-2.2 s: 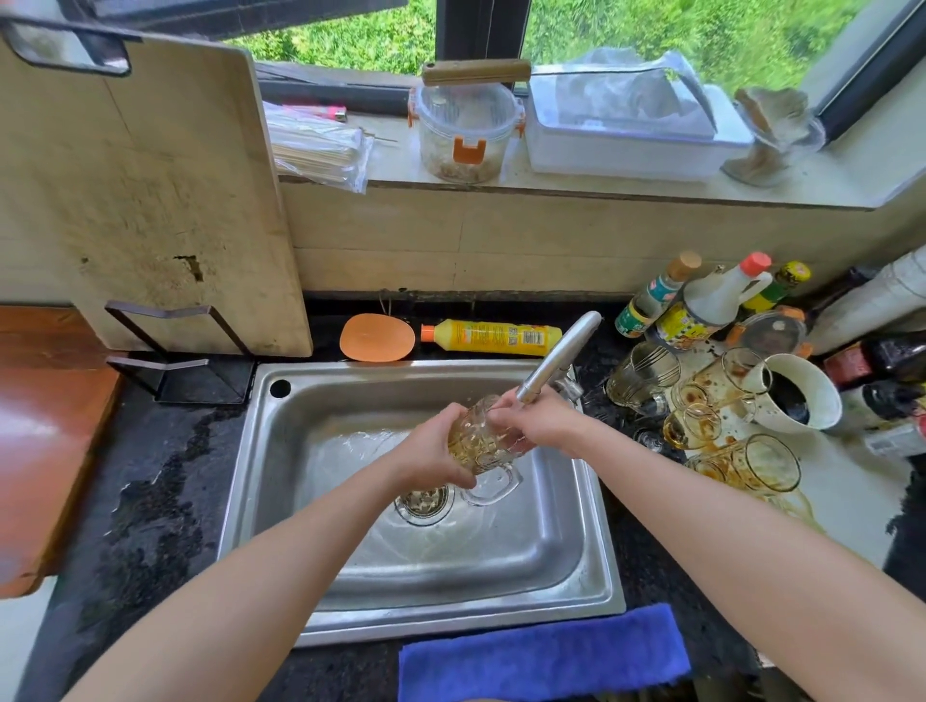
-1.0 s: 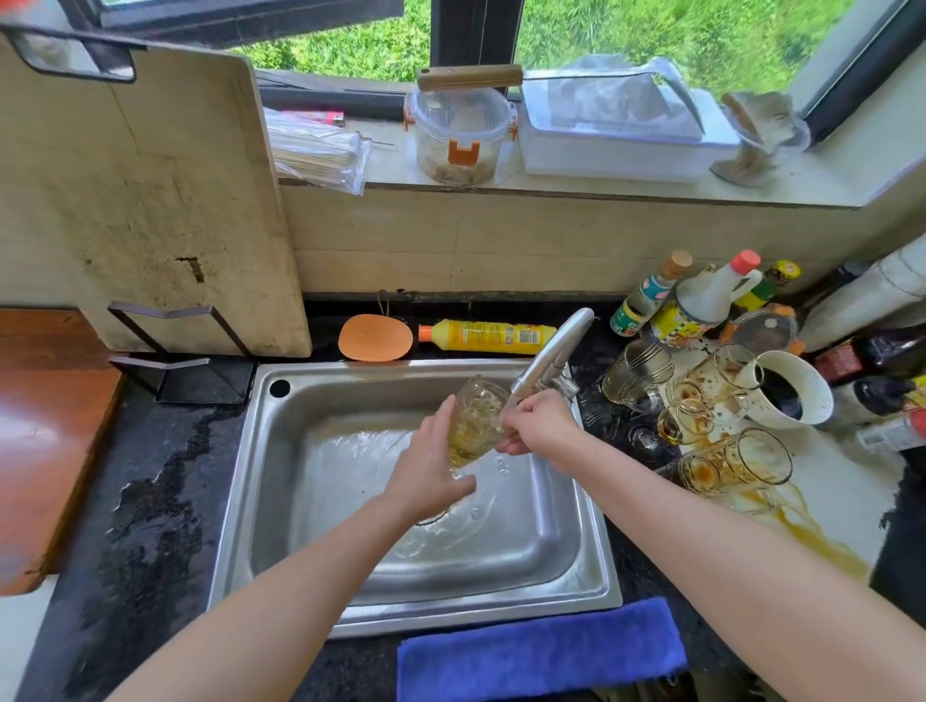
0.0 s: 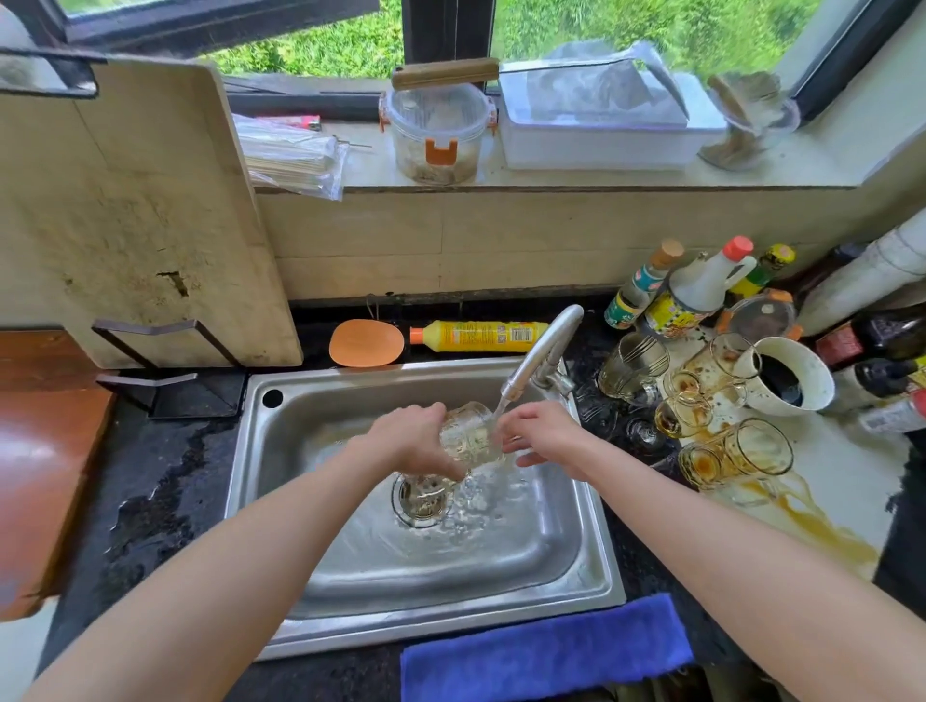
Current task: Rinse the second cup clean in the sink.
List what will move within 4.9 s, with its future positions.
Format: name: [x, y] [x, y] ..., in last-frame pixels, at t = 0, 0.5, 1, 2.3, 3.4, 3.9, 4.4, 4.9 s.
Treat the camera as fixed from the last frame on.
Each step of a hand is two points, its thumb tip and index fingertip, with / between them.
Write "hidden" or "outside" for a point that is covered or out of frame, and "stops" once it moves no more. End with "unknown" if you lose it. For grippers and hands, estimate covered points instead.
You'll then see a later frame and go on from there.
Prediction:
left hand: [466, 472]/[441, 425] [457, 465]/[461, 418] [484, 474]/[467, 415] [414, 419]/[450, 404] [459, 469]/[457, 426] [458, 471]/[454, 419] [462, 471]/[459, 419] [456, 481]/[460, 441]
right hand: [503, 425]/[495, 432] [491, 423]/[476, 419] [501, 401]/[488, 408] [458, 470]/[457, 445] [460, 412]/[466, 433] [449, 412]/[448, 445] [440, 440]/[449, 454] [453, 425]/[454, 453]

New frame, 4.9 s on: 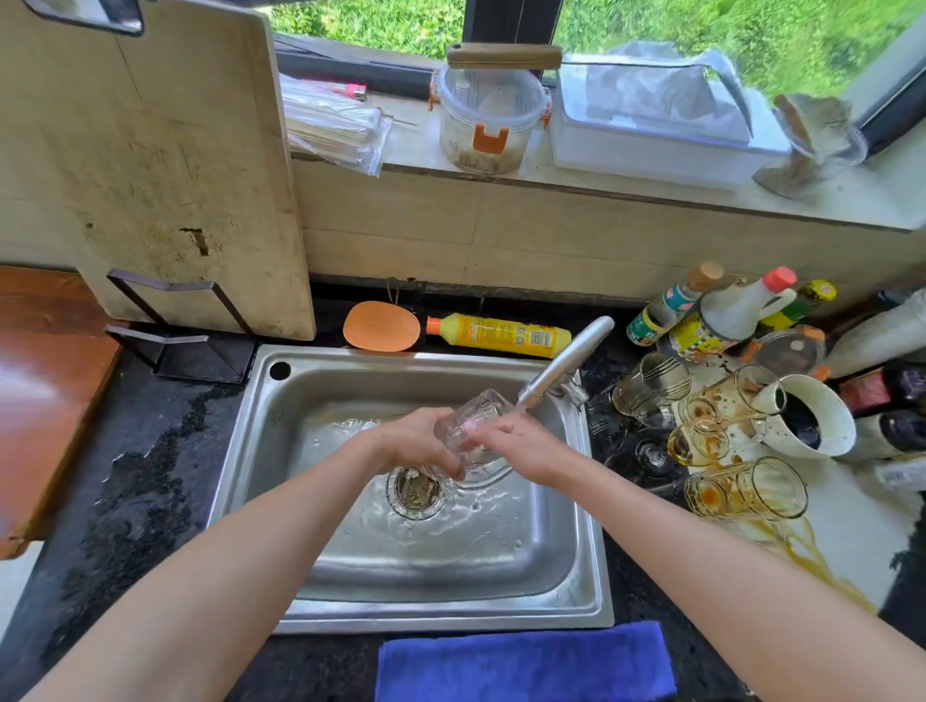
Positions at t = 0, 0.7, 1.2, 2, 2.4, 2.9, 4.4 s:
small patterned glass mug: [475, 428] [467, 430] [484, 439] [468, 442] [500, 433] [535, 441] [506, 426]
left hand: [459, 482]/[467, 440] [470, 471]/[469, 425] [461, 462]/[481, 407] [433, 434]/[452, 429] [471, 412]/[476, 407] [521, 408]/[525, 391] [481, 387]/[490, 403]
right hand: [464, 425]/[461, 453] [466, 415]/[462, 446] [481, 404]/[469, 435] [476, 423]/[490, 448] [519, 390]/[495, 405] [558, 387]/[541, 398] [515, 424]/[525, 417]

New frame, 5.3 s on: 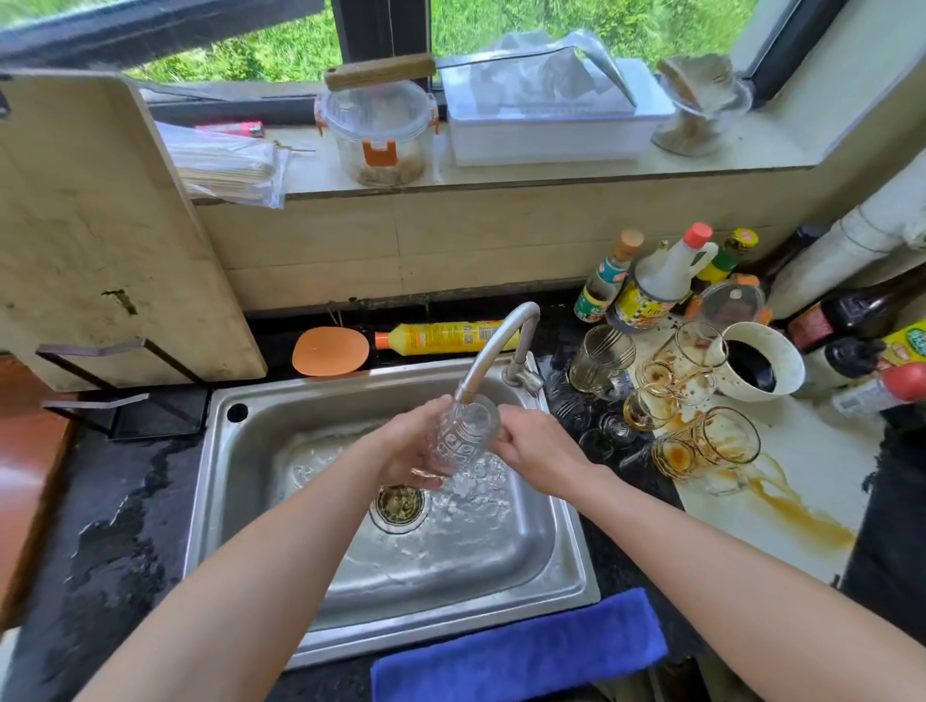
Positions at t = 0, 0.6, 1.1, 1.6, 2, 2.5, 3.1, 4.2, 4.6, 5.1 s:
small patterned glass mug: [463, 434] [461, 437] [440, 429] [451, 425] [450, 418] [441, 419] [496, 429] [435, 442] [463, 440] [494, 427]
left hand: [456, 400]/[464, 436] [433, 405]/[437, 431] [407, 394]/[408, 422] [434, 382]/[418, 393] [445, 417]/[427, 399] [435, 433]/[413, 401] [475, 421]/[464, 436] [405, 466]/[410, 458] [425, 414]/[418, 412] [483, 397]/[489, 405]
right hand: [488, 433]/[509, 442] [459, 397]/[450, 423] [454, 398]/[451, 416] [458, 399]/[457, 394] [464, 393]/[463, 395] [450, 396]/[447, 398] [485, 401]/[507, 391] [402, 399]/[421, 367] [449, 406]/[442, 421] [487, 453]/[501, 405]

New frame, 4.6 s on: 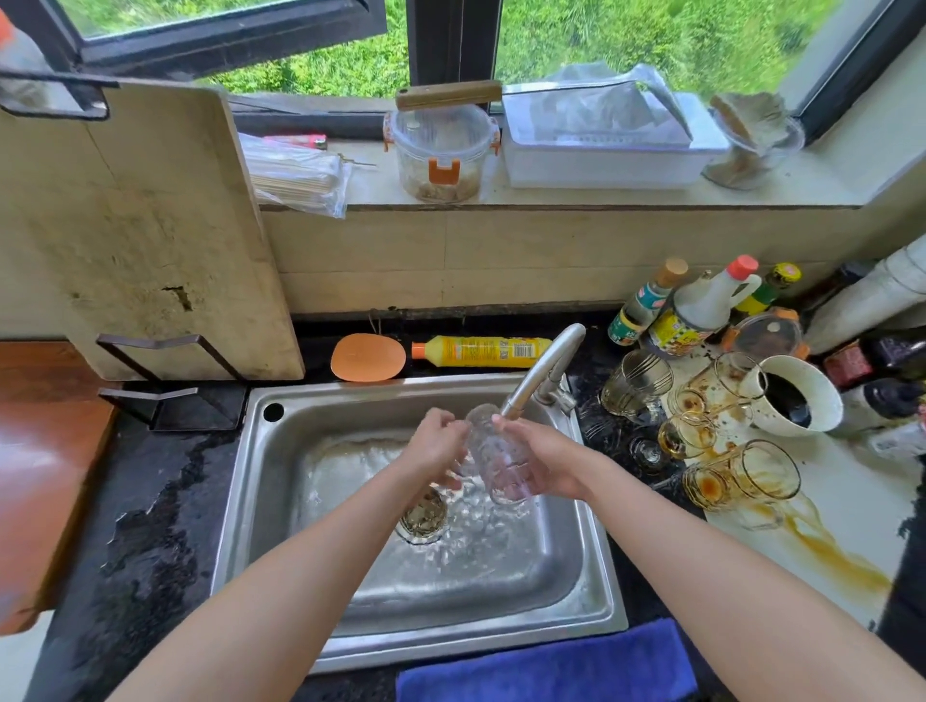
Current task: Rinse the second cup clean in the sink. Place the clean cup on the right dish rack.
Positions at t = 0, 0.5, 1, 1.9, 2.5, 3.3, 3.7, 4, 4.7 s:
small patterned glass mug: [501, 454] [545, 439] [519, 426] [496, 452] outside hidden hidden hidden hidden
left hand: [465, 426]/[456, 423] [522, 413]/[528, 422] [482, 440]/[476, 447] [484, 435]/[480, 412] [749, 511]/[733, 496] outside unknown
right hand: [489, 420]/[480, 435] [525, 470]/[538, 423] [495, 443]/[508, 397] [496, 437]/[517, 412] [826, 569]/[860, 530] outside unknown

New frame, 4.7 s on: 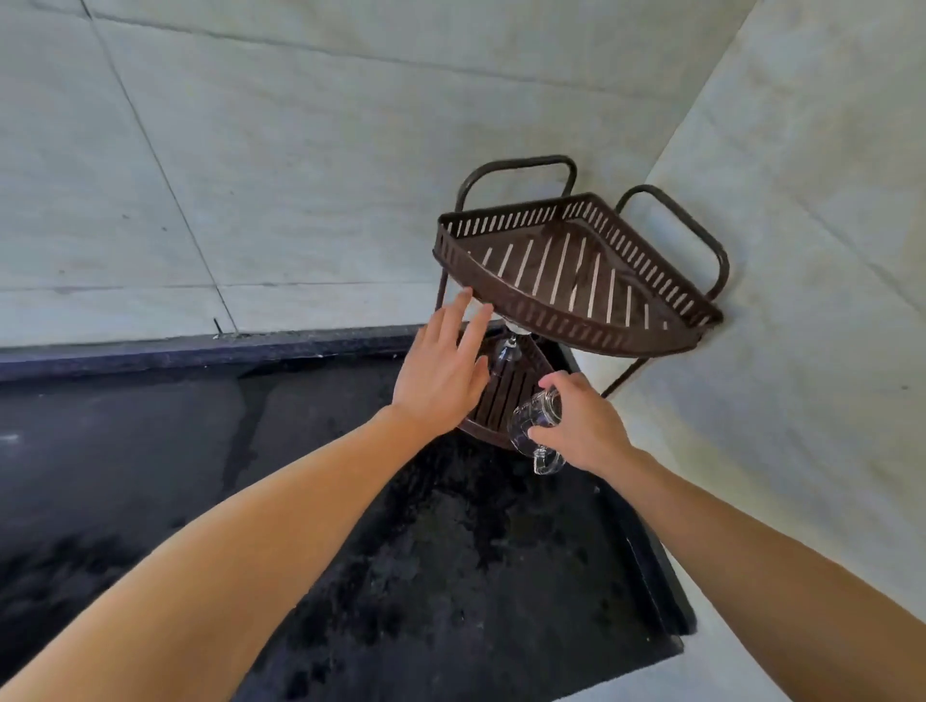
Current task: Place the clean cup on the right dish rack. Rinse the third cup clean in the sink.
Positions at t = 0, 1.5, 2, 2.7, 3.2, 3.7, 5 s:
small patterned glass mug: [537, 426] [502, 378] [521, 463] hidden hidden hidden hidden
left hand: [479, 361]/[483, 310] [401, 456]/[382, 436] outside unknown
right hand: [526, 427]/[540, 384] [482, 402]/[494, 364] [134, 609]/[124, 535] unknown

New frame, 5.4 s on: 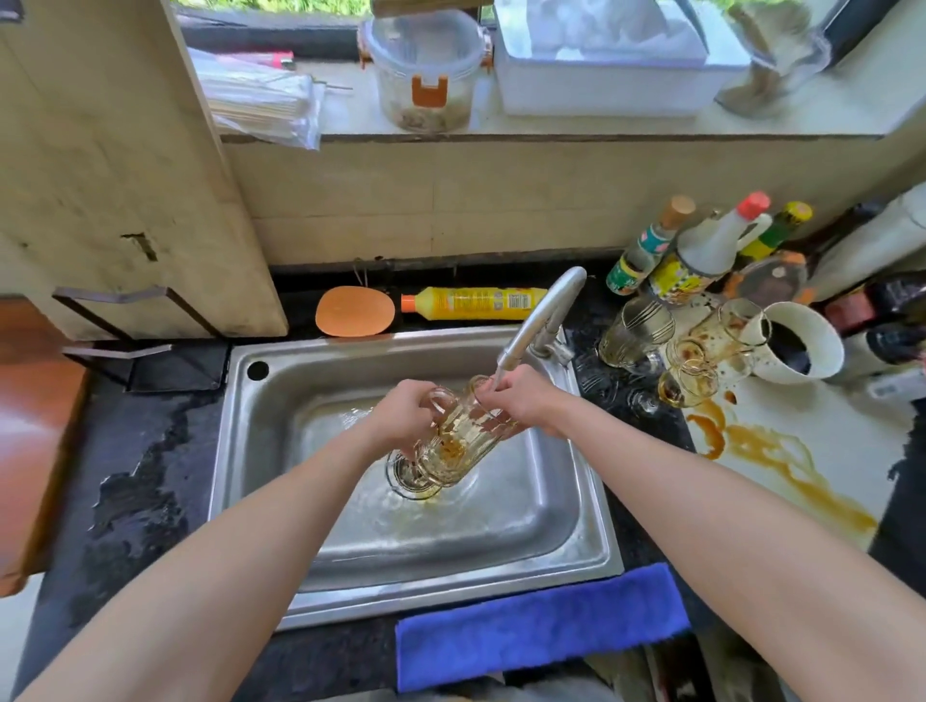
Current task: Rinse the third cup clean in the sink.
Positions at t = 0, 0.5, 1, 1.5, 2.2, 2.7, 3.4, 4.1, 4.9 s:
tall stained glass mug: [463, 434] [471, 408] [475, 406] [472, 402] [473, 389] [464, 420] [467, 387] [462, 395] [457, 407]
left hand: [421, 421]/[447, 407] [471, 454]/[457, 389] [476, 455]/[464, 381] [469, 446]/[464, 376] [480, 449]/[467, 359] [431, 398]/[466, 386] [472, 426]/[463, 363] [454, 439]/[448, 376] [447, 449]/[456, 386]
right hand: [476, 398]/[478, 408] [498, 410]/[493, 418] [489, 379]/[504, 395] [480, 373]/[485, 389] [506, 373]/[507, 391] [479, 389]/[486, 391] [489, 377]/[497, 386] [515, 400]/[500, 388] [475, 445]/[437, 404]

